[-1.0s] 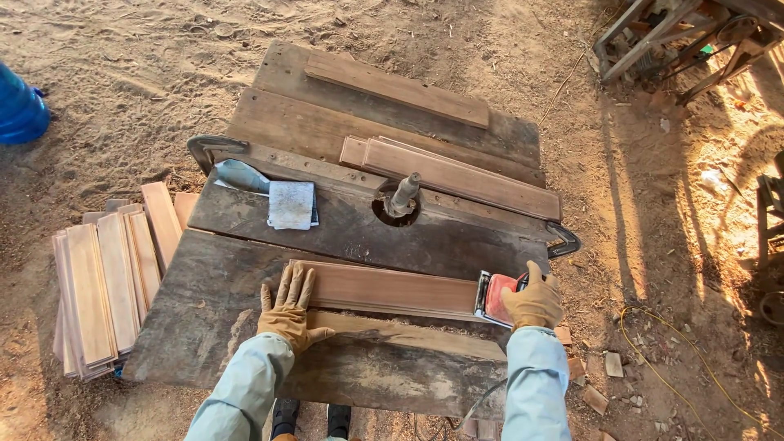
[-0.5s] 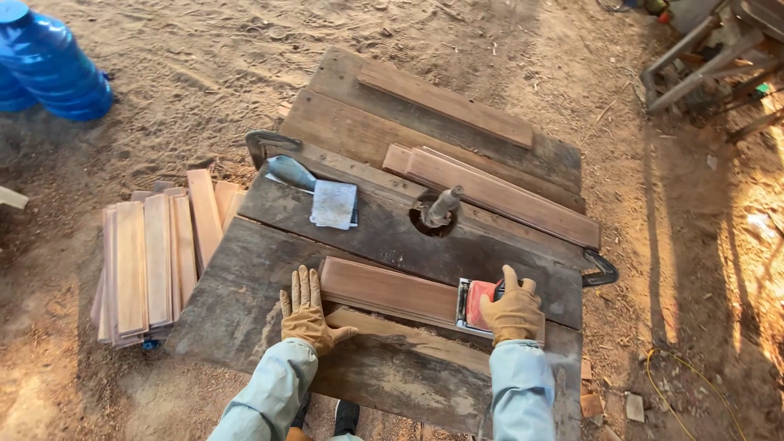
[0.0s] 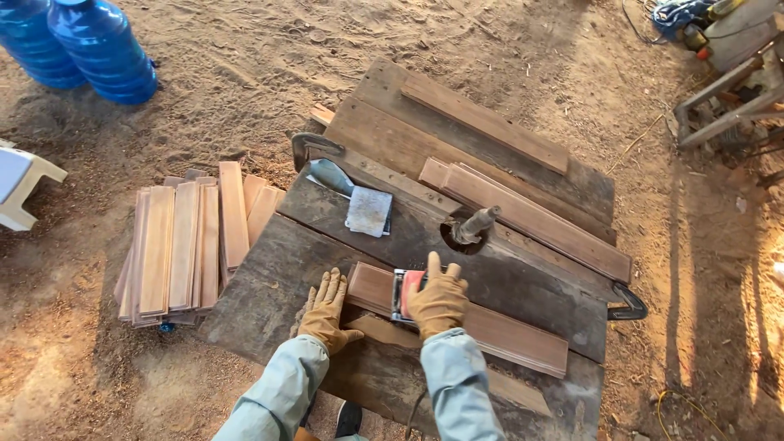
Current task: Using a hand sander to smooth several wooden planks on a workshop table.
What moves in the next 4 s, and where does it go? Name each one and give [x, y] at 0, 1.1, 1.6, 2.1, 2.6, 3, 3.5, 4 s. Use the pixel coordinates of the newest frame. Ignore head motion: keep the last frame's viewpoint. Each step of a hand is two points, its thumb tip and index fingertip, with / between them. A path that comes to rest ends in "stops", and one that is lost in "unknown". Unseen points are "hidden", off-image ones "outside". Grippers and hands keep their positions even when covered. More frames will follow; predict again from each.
red electric hand sander: [413, 295] [440, 296] [522, 337] [523, 346] [471, 317] [458, 311] [530, 345] [548, 355]
left hand: [362, 335]/[340, 273] [396, 326]/[380, 264] [447, 311]/[444, 278] [434, 348]/[432, 276] [400, 361]/[414, 272] stops
right hand: [413, 279]/[435, 253] [444, 286]/[468, 261] [525, 331]/[556, 309] [527, 338]/[558, 317] [475, 309]/[500, 285] [460, 299]/[487, 276] [540, 335]/[568, 318] [558, 349]/[591, 331]

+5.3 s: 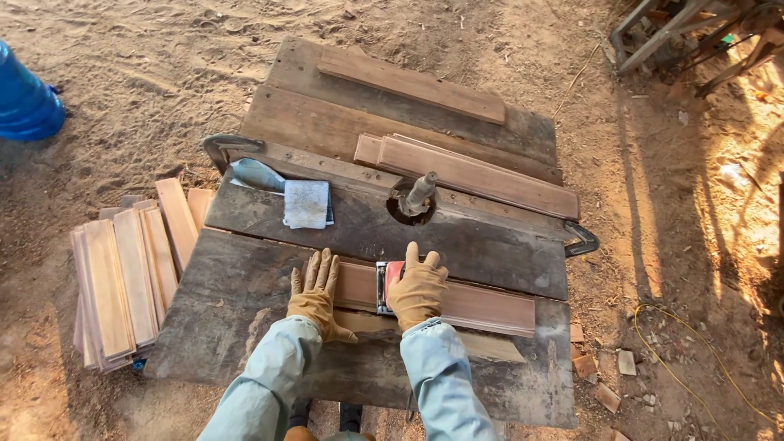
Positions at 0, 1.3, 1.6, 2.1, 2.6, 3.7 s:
red electric hand sander: [396, 287] [513, 304] [537, 307] [531, 308] [455, 300] [460, 290]
right hand: [394, 276]/[414, 244] [519, 294]/[542, 268] [545, 298]/[568, 273] [536, 299]/[562, 272] [453, 288]/[479, 259] [464, 277]/[485, 253]

